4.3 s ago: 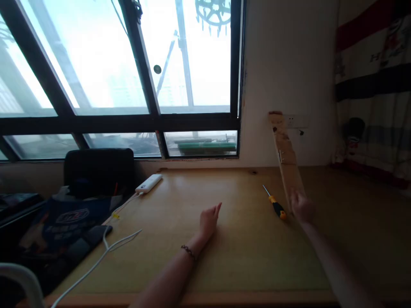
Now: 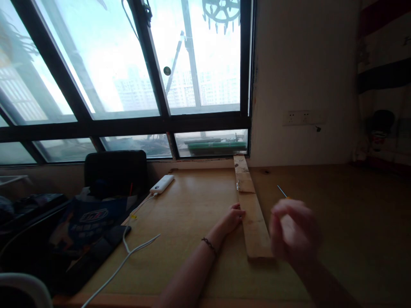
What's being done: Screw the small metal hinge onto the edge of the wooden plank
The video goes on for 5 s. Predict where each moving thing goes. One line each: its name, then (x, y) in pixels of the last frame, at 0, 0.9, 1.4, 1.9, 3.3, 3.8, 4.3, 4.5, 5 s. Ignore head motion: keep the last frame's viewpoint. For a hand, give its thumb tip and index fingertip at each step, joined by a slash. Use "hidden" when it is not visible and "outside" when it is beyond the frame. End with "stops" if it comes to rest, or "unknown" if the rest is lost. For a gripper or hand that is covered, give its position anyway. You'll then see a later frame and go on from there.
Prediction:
yellow and black screwdriver: (287, 199) (287, 199) (287, 199) (287, 199) (254, 161) (247, 164) stops
small wooden flap with metal hinge: (243, 184) (242, 181) (232, 186) hidden hidden (233, 186) stops
left hand: (245, 214)/(247, 203) (242, 194)/(236, 182) (236, 190)/(233, 187) unknown
right hand: (272, 225)/(275, 214) (250, 195)/(250, 181) (248, 197)/(242, 188) (246, 196)/(240, 194) (254, 166)/(252, 155) (243, 163)/(246, 172) (246, 163)/(248, 172) (245, 163)/(248, 173) (241, 168)/(244, 170)

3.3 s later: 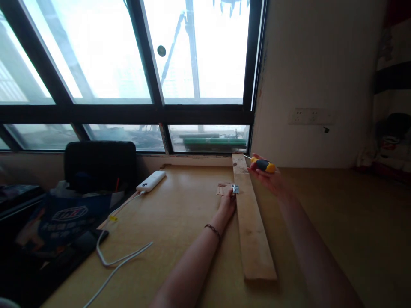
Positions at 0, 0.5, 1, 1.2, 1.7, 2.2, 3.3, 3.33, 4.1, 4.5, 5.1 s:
yellow and black screwdriver: (259, 163) (250, 165) (251, 166) (251, 167) (249, 166) (246, 168) (248, 166) stops
right hand: (259, 169)/(257, 156) (245, 165)/(247, 175) (249, 164)/(249, 175) (247, 165)/(249, 176) (242, 170)/(245, 172) (240, 169)/(242, 169) (241, 168)/(243, 167) (241, 168)/(244, 167) (245, 166)/(249, 169) (243, 167)/(248, 170) (241, 168)/(248, 167)

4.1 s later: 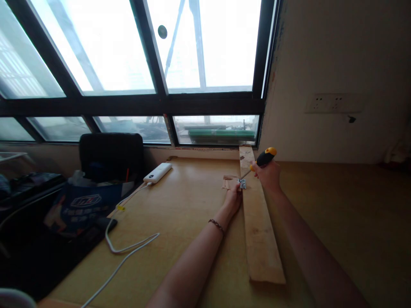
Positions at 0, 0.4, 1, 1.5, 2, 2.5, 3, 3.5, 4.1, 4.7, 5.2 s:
left hand: (241, 184)/(243, 182) (241, 184)/(243, 182) (241, 184)/(243, 182) (241, 183)/(243, 183) (241, 189)/(243, 190) (241, 188)/(240, 193) stops
right hand: (253, 160)/(258, 164) (251, 161)/(256, 165) (249, 162)/(257, 161) (248, 163)/(254, 165) (257, 157)/(261, 163) (254, 160)/(259, 165) (250, 166)/(251, 162) (249, 163)/(255, 162) (249, 162)/(259, 160) (254, 160)/(258, 154) (254, 157)/(262, 148)

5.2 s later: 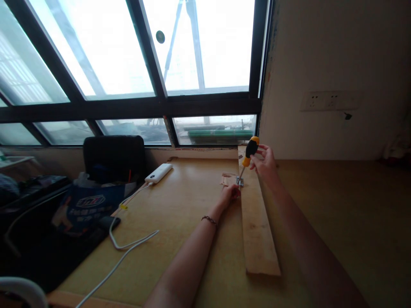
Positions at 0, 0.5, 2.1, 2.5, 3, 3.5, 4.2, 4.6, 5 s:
yellow and black screwdriver: (249, 155) (250, 156) (256, 158) (255, 157) (254, 156) (254, 156) (255, 156) (260, 155) (260, 156)

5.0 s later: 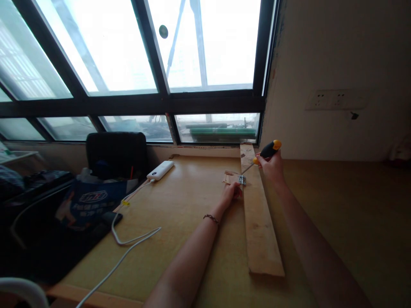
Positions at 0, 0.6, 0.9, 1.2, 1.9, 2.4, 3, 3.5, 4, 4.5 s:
yellow and black screwdriver: (264, 155) (260, 155) (259, 154) (258, 153) (259, 154) (260, 154) (270, 156) (275, 197) stops
left hand: (238, 184)/(240, 193) (238, 184)/(239, 191) (239, 184)/(239, 190) (239, 184)/(239, 191) (239, 184)/(239, 191) (239, 183)/(239, 189) (239, 184)/(239, 190) (238, 184)/(238, 190) (238, 184)/(239, 188) (237, 183)/(221, 176)

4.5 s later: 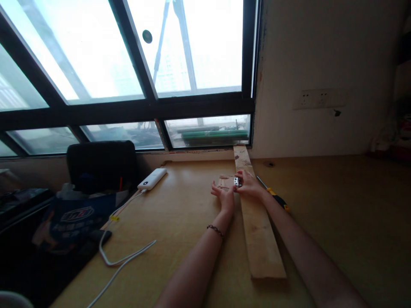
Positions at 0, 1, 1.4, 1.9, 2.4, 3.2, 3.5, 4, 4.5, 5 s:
left hand: (233, 186)/(216, 180) (237, 185)/(234, 183) (237, 185)/(234, 185) (235, 185)/(235, 184) (237, 179)/(237, 178) stops
right hand: (235, 190)/(235, 176) (235, 190)/(236, 176) (235, 191)/(237, 177) (236, 189)/(237, 184) stops

